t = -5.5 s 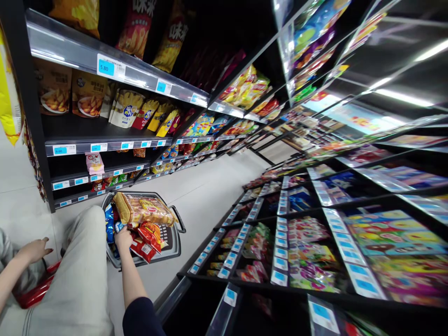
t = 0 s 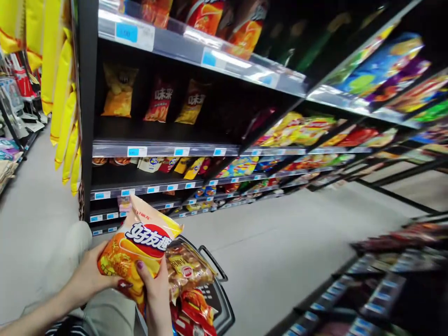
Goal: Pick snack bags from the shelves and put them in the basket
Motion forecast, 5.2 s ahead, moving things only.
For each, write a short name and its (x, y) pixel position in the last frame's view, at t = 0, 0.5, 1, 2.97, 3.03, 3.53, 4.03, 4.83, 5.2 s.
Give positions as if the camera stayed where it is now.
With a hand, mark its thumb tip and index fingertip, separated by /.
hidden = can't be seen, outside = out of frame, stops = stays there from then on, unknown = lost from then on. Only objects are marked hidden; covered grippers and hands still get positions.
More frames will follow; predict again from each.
orange potato chip bag: (139, 250) (156, 256) (156, 243) (159, 238) (159, 239) (157, 238) (158, 239) (157, 238) (154, 239)
left hand: (126, 281)/(124, 248) (123, 244)/(147, 290) (138, 259)/(143, 242) (131, 239)/(123, 271) (131, 240)/(122, 274) (134, 243)/(123, 276) (133, 243)/(122, 275) (133, 242)/(120, 272) (133, 243)/(119, 273)

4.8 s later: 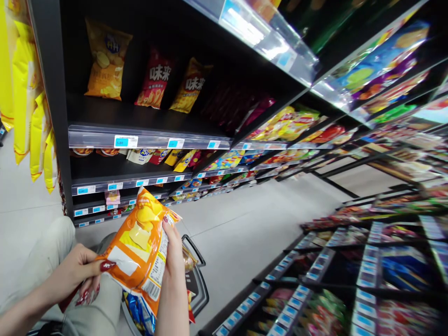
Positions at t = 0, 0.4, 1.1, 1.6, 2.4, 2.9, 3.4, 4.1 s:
orange potato chip bag: (142, 248) (139, 249) (137, 250) (139, 250) (142, 249) (133, 242) (124, 235) (110, 246)
left hand: (112, 259)/(95, 295) (112, 259)/(94, 297) (112, 258)/(95, 296) (111, 259)/(92, 299) (112, 258)/(96, 293) (107, 251)/(111, 235) (103, 251)/(100, 232) unknown
right hand: (161, 216)/(159, 212) (156, 217)/(154, 215) (154, 217)/(150, 214) (158, 217)/(155, 215) (164, 218)/(162, 216) (150, 229)/(160, 222) (149, 243)/(162, 223) (143, 271)/(146, 239)

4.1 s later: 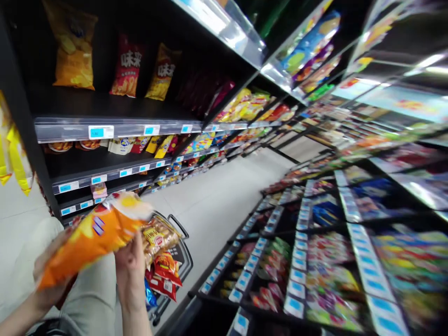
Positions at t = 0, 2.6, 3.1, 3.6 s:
orange potato chip bag: (97, 237) (155, 267) (142, 271) (119, 277)
right hand: (129, 254)/(131, 225) (150, 278)/(158, 262) unknown

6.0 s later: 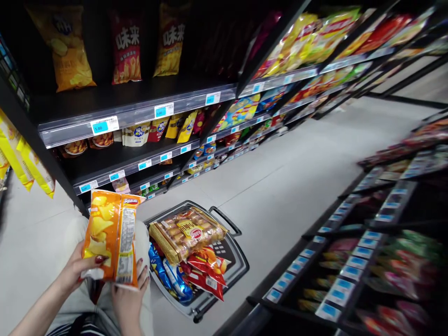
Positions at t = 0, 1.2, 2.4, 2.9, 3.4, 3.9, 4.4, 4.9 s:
orange potato chip bag: (111, 235) (143, 251) (111, 222) (100, 232) (97, 235) (103, 229) (103, 231) (107, 228)
left hand: (100, 260)/(104, 244) (123, 286)/(124, 255) (111, 231)/(110, 217) (92, 235)/(99, 217) (93, 240)/(97, 225) (99, 231)/(100, 222) (101, 232)/(102, 223) (102, 237)/(102, 224)
right hand: (117, 277)/(127, 259) (131, 275)/(142, 244) (120, 235)/(125, 216) unknown

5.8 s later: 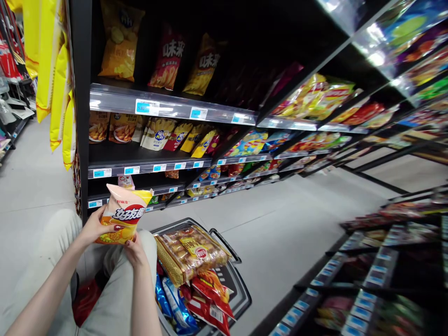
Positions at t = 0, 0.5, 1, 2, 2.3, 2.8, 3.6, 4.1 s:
orange potato chip bag: (124, 216) (124, 241) (115, 212) (115, 216) stops
left hand: (121, 227)/(117, 211) (109, 230)/(120, 222) (115, 216)/(108, 204) (114, 216)/(112, 209) stops
right hand: (123, 241)/(124, 228) (130, 236)/(123, 236) (138, 225)/(122, 219) (119, 239)/(119, 224) (120, 242)/(120, 224) stops

